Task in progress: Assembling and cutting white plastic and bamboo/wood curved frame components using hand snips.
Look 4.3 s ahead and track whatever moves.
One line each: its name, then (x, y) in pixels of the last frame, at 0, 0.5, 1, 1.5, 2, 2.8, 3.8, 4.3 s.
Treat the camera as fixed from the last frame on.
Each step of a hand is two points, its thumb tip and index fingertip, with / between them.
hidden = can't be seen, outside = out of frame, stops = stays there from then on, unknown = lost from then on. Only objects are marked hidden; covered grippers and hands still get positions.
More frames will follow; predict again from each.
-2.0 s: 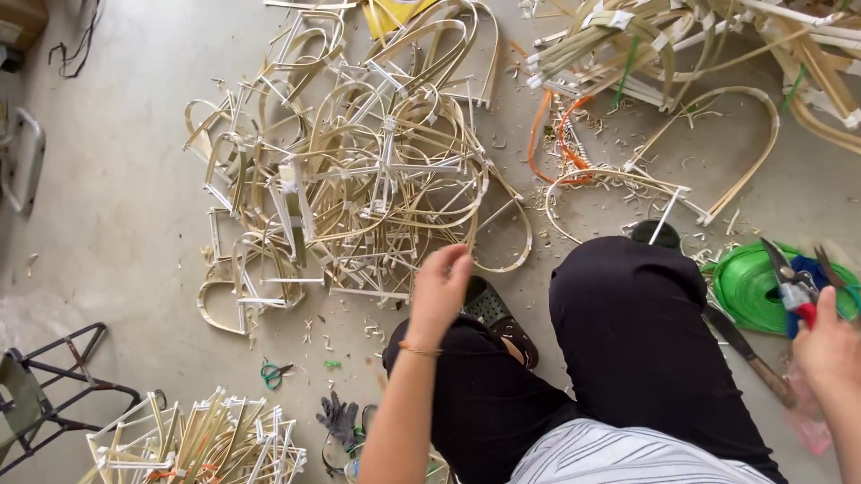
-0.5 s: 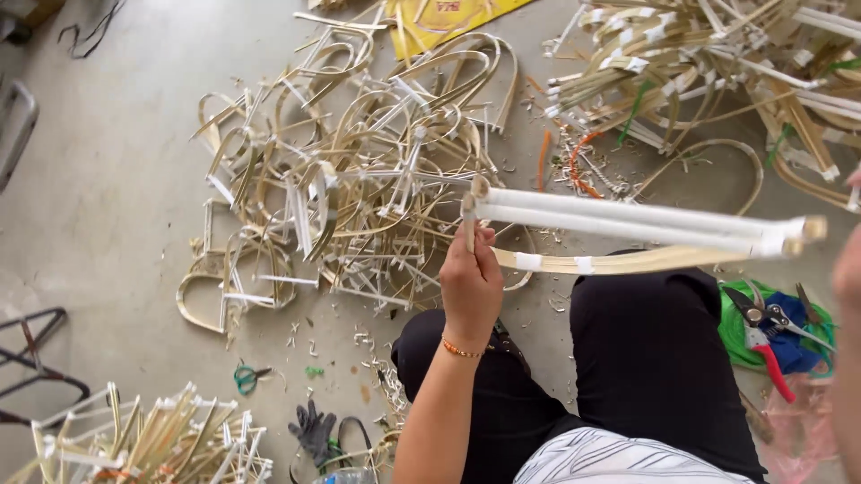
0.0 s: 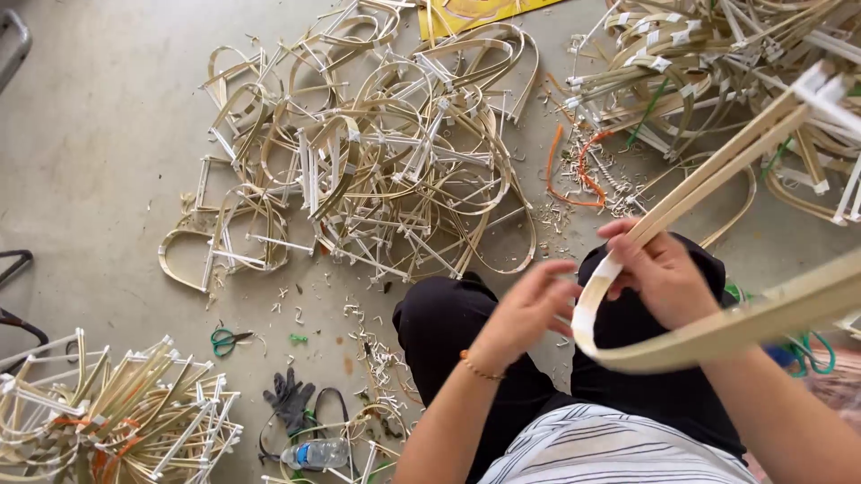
D-shaped bamboo frame with white crossbars: (720, 255) (624, 282) (665, 227) (639, 228) (578, 282) (564, 287) (480, 300) (522, 332)
left hand: (548, 275)/(569, 261) (585, 305)/(596, 298) (538, 359)/(572, 296) (536, 321)/(535, 294) (523, 303)/(534, 277) (488, 255)/(495, 235) (447, 223)/(458, 219) (476, 257)/(474, 244)
right hand: (624, 241)/(609, 237) (605, 256)/(598, 245) (619, 255)/(607, 255) (681, 269)/(677, 246) (661, 374)/(665, 326) (630, 373)/(628, 326) (755, 353)/(777, 342) (714, 348)/(763, 327)

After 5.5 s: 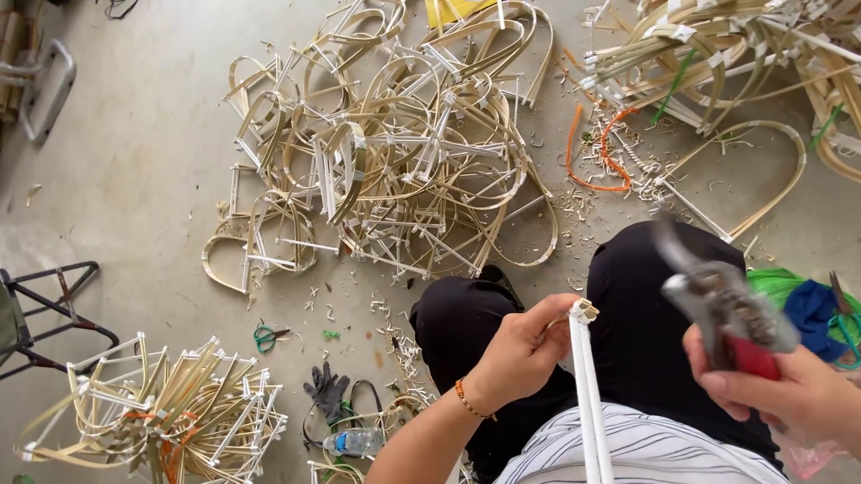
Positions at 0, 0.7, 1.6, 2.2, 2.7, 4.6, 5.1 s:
red-handled pruning snips: (724, 307) (658, 340) (637, 324) (606, 236) (657, 316) outside (860, 443)
D-shaped bamboo frame with white crossbars: (581, 403) (574, 402) (578, 389) (513, 353) (579, 397) hidden (326, 174)
left hand: (572, 323)/(589, 304) (564, 319)/(582, 309) (562, 310)/(575, 303) (449, 320)/(467, 274) (561, 316)/(574, 312) unknown
right hand: (691, 401)/(689, 374) (697, 396)/(650, 309) (659, 357)/(643, 307) (580, 303)/(575, 269) (692, 384)/(646, 292) (826, 400)/outside (720, 253)/(731, 234)

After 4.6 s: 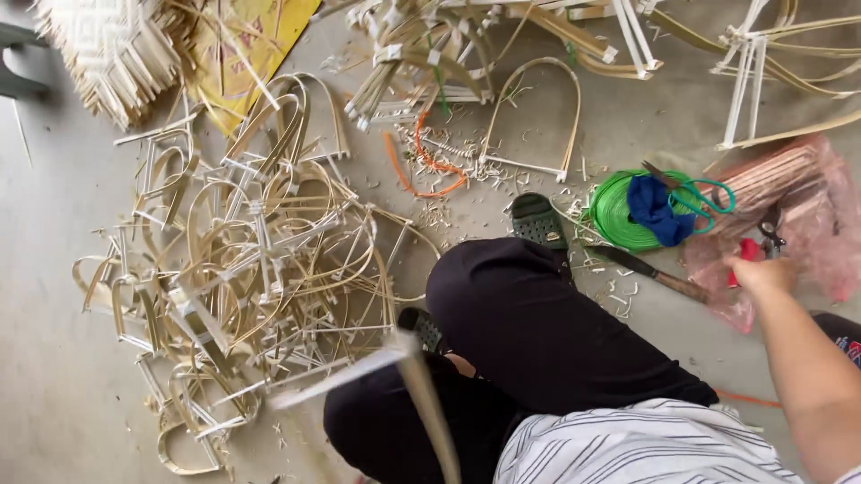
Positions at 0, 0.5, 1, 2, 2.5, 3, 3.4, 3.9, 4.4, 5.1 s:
red-handled pruning snips: (759, 251) (743, 281) stops
D-shaped bamboo frame with white crossbars: (534, 121) (534, 121) (541, 136) (497, 380) (513, 351) (543, 341) (520, 377) (537, 395) (548, 402) (493, 474)
right hand: (722, 250)/(783, 252) (564, 195)/(565, 173) (555, 185)/(558, 177) outside/(609, 454) (624, 370)/(595, 355) (600, 417)/(605, 403) outside/(617, 469) (594, 391)/(595, 367) (612, 340)/(587, 305) (601, 439)/(615, 452)

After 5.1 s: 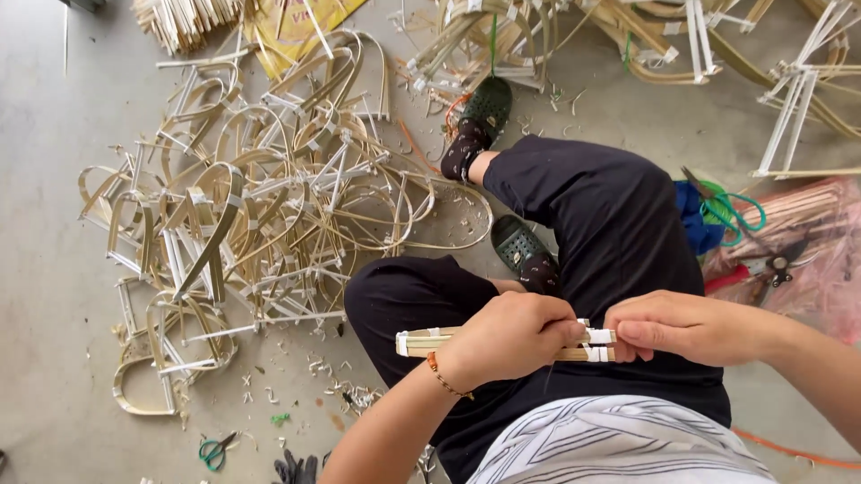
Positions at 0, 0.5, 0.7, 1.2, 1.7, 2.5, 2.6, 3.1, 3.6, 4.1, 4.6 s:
red-handled pruning snips: (767, 268) (767, 268) (767, 268) (779, 240) (777, 263) (760, 282) (696, 307) (641, 334) (618, 313) (577, 233) (616, 288)
D-shaped bamboo frame with white crossbars: (509, 346) (494, 332) (495, 319) (504, 284) (424, 239) (541, 360) (551, 374) (568, 393) (553, 386) (479, 339) (530, 404)
left hand: (579, 333)/(571, 337) (572, 347)/(564, 336) (564, 341)/(556, 332) (445, 260)/(455, 228) (433, 218)/(446, 210) (573, 284)/(589, 258) (565, 298)/(582, 275) (546, 312)/(559, 293) (547, 300)/(557, 287) (409, 321)/(409, 279) (527, 310)/(538, 310)
right hand: (620, 331)/(628, 359) (588, 342)/(577, 355) (576, 337)/(579, 351) (774, 245)/(791, 240) (726, 267)/(797, 291) (760, 334)/(721, 315) (710, 367)/(682, 319) (668, 397)/(630, 311) (632, 347)/(623, 307) (557, 300)/(549, 266) (621, 339)/(605, 295)

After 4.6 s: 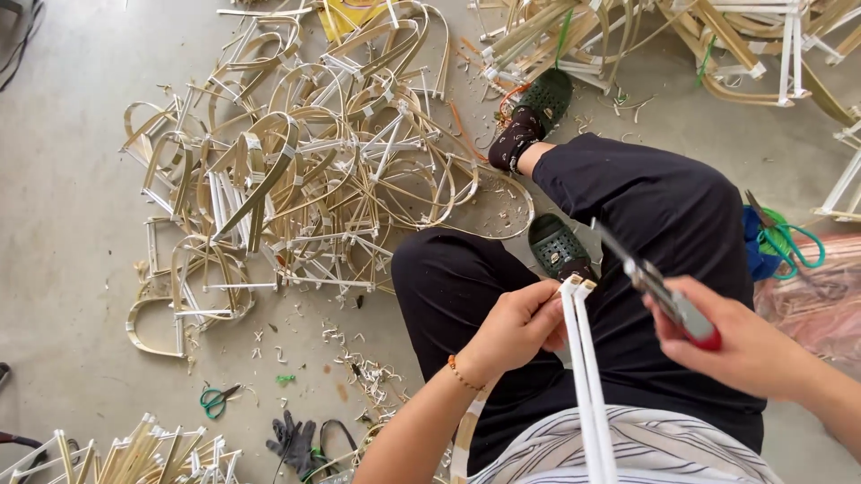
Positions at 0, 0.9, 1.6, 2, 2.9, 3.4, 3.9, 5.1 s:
red-handled pruning snips: (662, 293) (669, 351) (663, 336) (703, 282) (790, 291) (805, 288) stops
D-shaped bamboo frame with white crossbars: (558, 397) (582, 404) (585, 397) (517, 376) (569, 263) (704, 245) (615, 209) hidden
left hand: (568, 303)/(578, 304) (576, 312)/(592, 295) (586, 309)/(598, 301) (537, 270)/(561, 272) (463, 174)/(461, 147) (582, 278)/(583, 213) (500, 260)/(501, 228) (430, 229)/(418, 225)
right hand: (658, 345)/(647, 299) (694, 417)/(661, 322) (676, 384)/(652, 310) (703, 341)/(678, 298) (781, 286)/(785, 287) (678, 260)/(667, 233) (690, 257)/(679, 214) (774, 65)/(762, 84)

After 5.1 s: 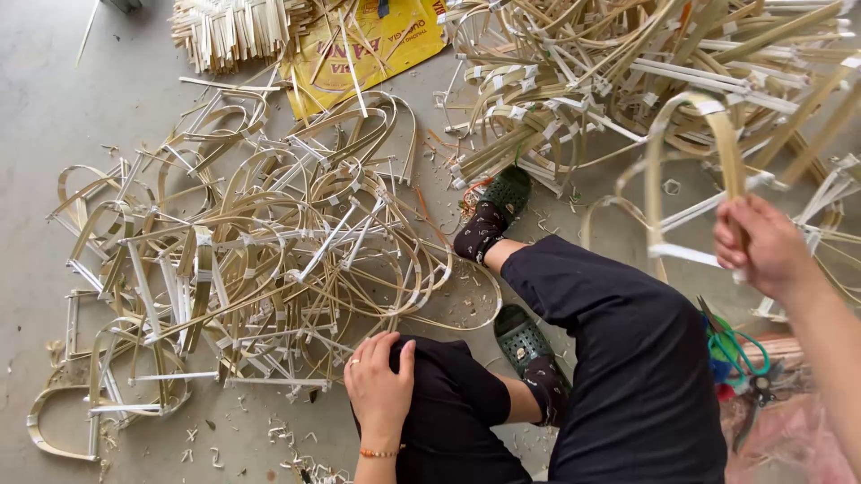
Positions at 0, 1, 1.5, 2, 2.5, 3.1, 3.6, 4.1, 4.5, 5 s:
D-shaped bamboo frame with white crossbars: (696, 186) (585, 421) (572, 462) (714, 464) outside (663, 477) (591, 459) (448, 436) (543, 472) outside
left hand: (409, 344)/(396, 336) (526, 404)/(526, 375) (504, 398)/(502, 386) outside outside outside (483, 384)/(488, 366) (483, 350)/(507, 345) (597, 428)/(609, 414) (605, 432)/(621, 427)
right hand: (728, 209)/(719, 223) outside/(618, 482) outside (724, 434)/(691, 386) (679, 435)/(651, 387) (655, 435)/(631, 398) outside/(620, 467) (746, 441)/(747, 411) (718, 409)/(755, 412) (718, 419)/(754, 433)

